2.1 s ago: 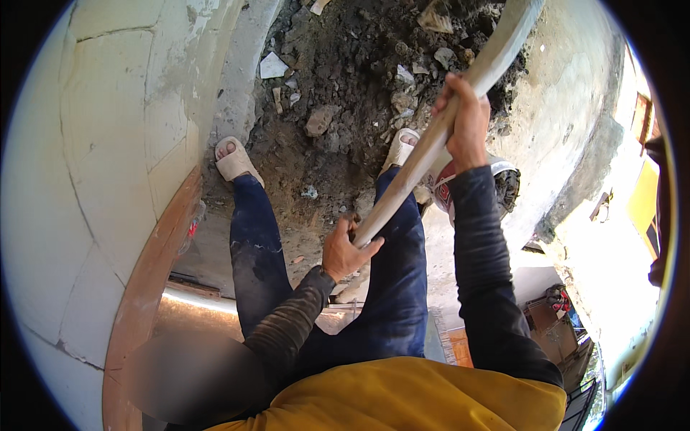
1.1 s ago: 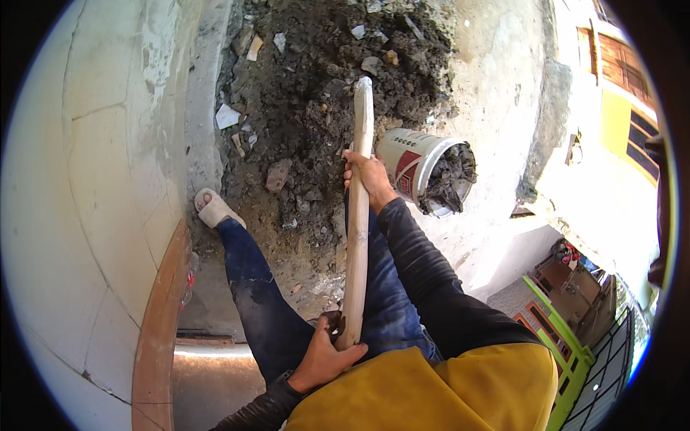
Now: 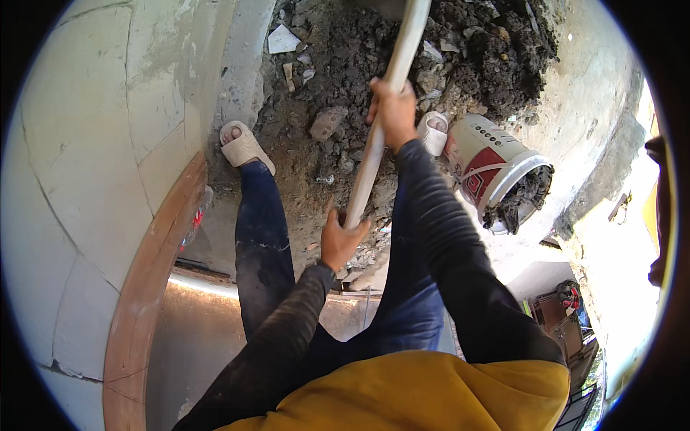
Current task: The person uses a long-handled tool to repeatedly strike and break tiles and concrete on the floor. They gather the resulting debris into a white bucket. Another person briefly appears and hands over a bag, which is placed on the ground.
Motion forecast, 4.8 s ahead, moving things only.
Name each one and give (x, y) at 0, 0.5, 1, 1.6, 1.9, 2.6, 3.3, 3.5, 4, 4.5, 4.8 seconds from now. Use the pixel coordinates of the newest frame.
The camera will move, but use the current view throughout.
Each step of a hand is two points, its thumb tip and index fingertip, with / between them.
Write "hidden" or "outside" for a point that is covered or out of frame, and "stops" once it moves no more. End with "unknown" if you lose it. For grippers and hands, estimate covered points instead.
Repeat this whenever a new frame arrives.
hoe with long wooden handle: (397, 75) (396, 188) (561, 233) (541, 221) (518, 56) (393, 222) (554, 229) (541, 203) (544, 374) (273, 339) (243, 338)
left hand: (374, 218)/(349, 216) (420, 319)/(407, 304) (441, 413)/(432, 356) (362, 248)/(357, 231) (403, 213)/(383, 188) (402, 323)/(398, 314) (388, 359)/(371, 317) (353, 244)/(339, 214) (168, 194)/(172, 153) (52, 129)/(85, 90) (214, 232)/(194, 156)
right hand: (372, 77)/(384, 82) (377, 168)/(382, 173) (547, 204)/(539, 204) (548, 220)/(536, 224) (512, 33)/(514, 38) (378, 197)/(376, 202) (541, 228)/(539, 219) (554, 216)/(542, 219) (551, 366)/(550, 359) (265, 333)/(262, 331) (242, 333)/(240, 330)

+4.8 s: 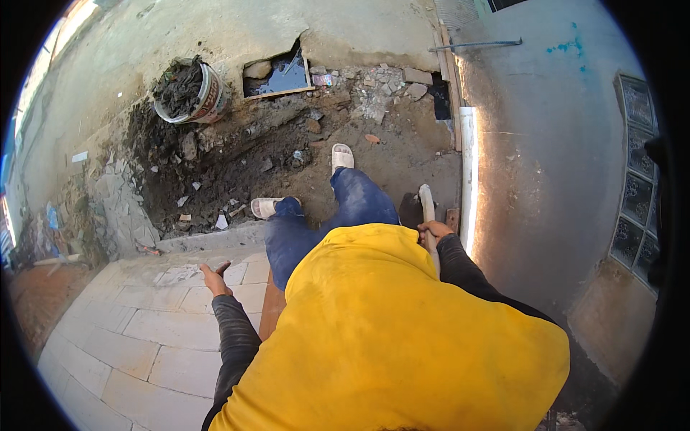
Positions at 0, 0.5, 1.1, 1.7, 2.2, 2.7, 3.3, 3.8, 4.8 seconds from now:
hoe with long wooden handle: (430, 224) (415, 211) (348, 206) (390, 188) (370, 164) (289, 55) (312, 76) (344, 102) (352, 93)
left hand: (201, 262)/(207, 264) (227, 89)/(220, 92) (201, 62)/(203, 58) (368, 17)/(363, 9) outside outside outside/(319, 10) (351, 46)/(355, 47) (355, 22)/(355, 23)
right hand: (419, 226)/(417, 227) (405, 212)/(406, 216) (338, 199)/(333, 202) (384, 180)/(376, 186) (372, 151)/(364, 154) (300, 48)/(295, 49) (338, 60)/(328, 69) (356, 104)/(351, 102) (365, 87)/(363, 84)

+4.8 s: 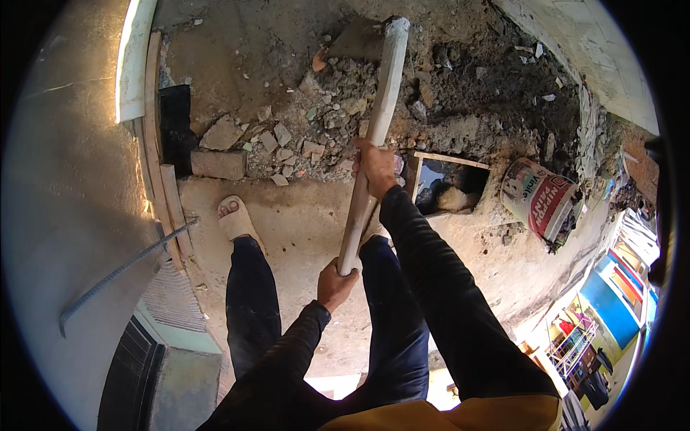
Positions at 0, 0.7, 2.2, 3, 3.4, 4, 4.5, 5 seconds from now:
hoe with long wooden handle: (377, 135) (363, 143) (379, 133) (432, 126) (467, 107) (375, 164) (432, 120) (468, 134)
left hand: (353, 275)/(346, 270) (345, 288)/(339, 286) (347, 272)/(341, 265) (377, 252)/(369, 245) (380, 217)/(371, 210) (333, 297)/(326, 292) (383, 239)/(375, 230) (363, 226)/(354, 217)
right hand: (355, 145)/(356, 151) (341, 153)/(346, 163) (354, 141)/(356, 152) (409, 130)/(409, 137) (443, 96)/(439, 105) (352, 179)/(355, 186) (414, 123)/(412, 130) (451, 119)/(443, 124)

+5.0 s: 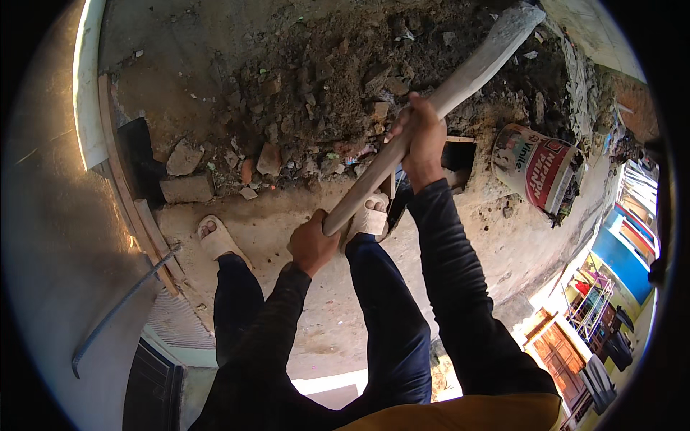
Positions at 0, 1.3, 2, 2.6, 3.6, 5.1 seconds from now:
hoe with long wooden handle: (433, 110) (329, 156) (377, 104) (451, 134) (381, 102) (373, 109)
left hand: (333, 231)/(323, 223) (310, 306)/(300, 300) (337, 228)/(326, 220) (338, 262)/(329, 253) (329, 207)/(317, 199) (308, 230)/(297, 218)
right hand: (406, 97)/(399, 104) (304, 169)/(308, 179) (368, 94)/(366, 104) (420, 134)/(413, 137) (375, 86)/(374, 96) (364, 93)/(361, 102)

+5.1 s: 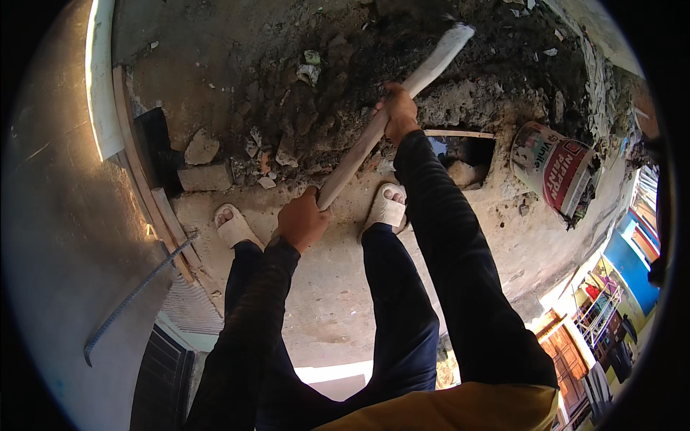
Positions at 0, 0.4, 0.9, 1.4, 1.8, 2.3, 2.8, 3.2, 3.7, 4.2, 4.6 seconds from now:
hoe with long wooden handle: (395, 102) (352, 194) (271, 98) (262, 59) (314, 167) (261, 140) (352, 70) (302, 151) (336, 66) (345, 192) (288, 110)
left hand: (327, 221)/(316, 209) (313, 327)/(304, 319) (287, 246)/(285, 242) (274, 218)/(271, 212) (317, 307)/(312, 302) (297, 284)/(294, 279) (313, 235)/(307, 227) (323, 298)/(319, 294) (323, 219)/(317, 214) (330, 335)/(323, 329) (316, 253)/(311, 248)
right hand: (386, 87)/(383, 95) (314, 217)/(318, 225) (245, 118)/(257, 123) (213, 88)/(222, 95) (273, 202)/(281, 206) (244, 164)/(252, 173) (282, 102)/(294, 113) (279, 183)/(284, 194) (307, 83)/(311, 100) (299, 230)/(308, 238) (267, 120)/(279, 126)

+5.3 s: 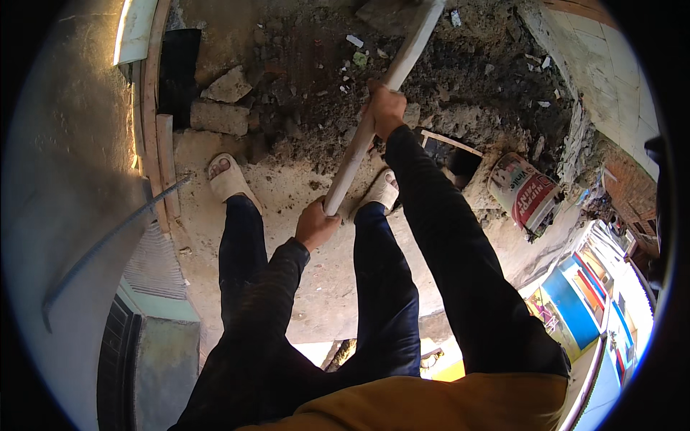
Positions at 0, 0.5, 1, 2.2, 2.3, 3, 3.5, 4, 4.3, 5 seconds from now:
hoe with long wooden handle: (390, 84) (389, 147) (296, 105) (331, 33) (297, 68) (379, 44) (394, 171) (389, 115) (433, 160) (419, 104)
left hand: (341, 219)/(333, 213) (323, 294)/(317, 285) (291, 253)/(287, 245) (310, 218)/(301, 207) (297, 214)/(292, 207) (332, 207)/(325, 197) (342, 310)/(335, 302) (342, 251)/(335, 241) (357, 280)/(349, 272) (358, 214)/(346, 203)
right hand: (368, 84)/(368, 99) (340, 180)/(345, 185) (273, 120)/(279, 130) (288, 58)/(299, 74) (276, 67)/(284, 80) (347, 50)/(350, 69) (358, 192)/(361, 201) (368, 120)/(367, 129) (411, 157)/(407, 167) (403, 98)/(397, 105)

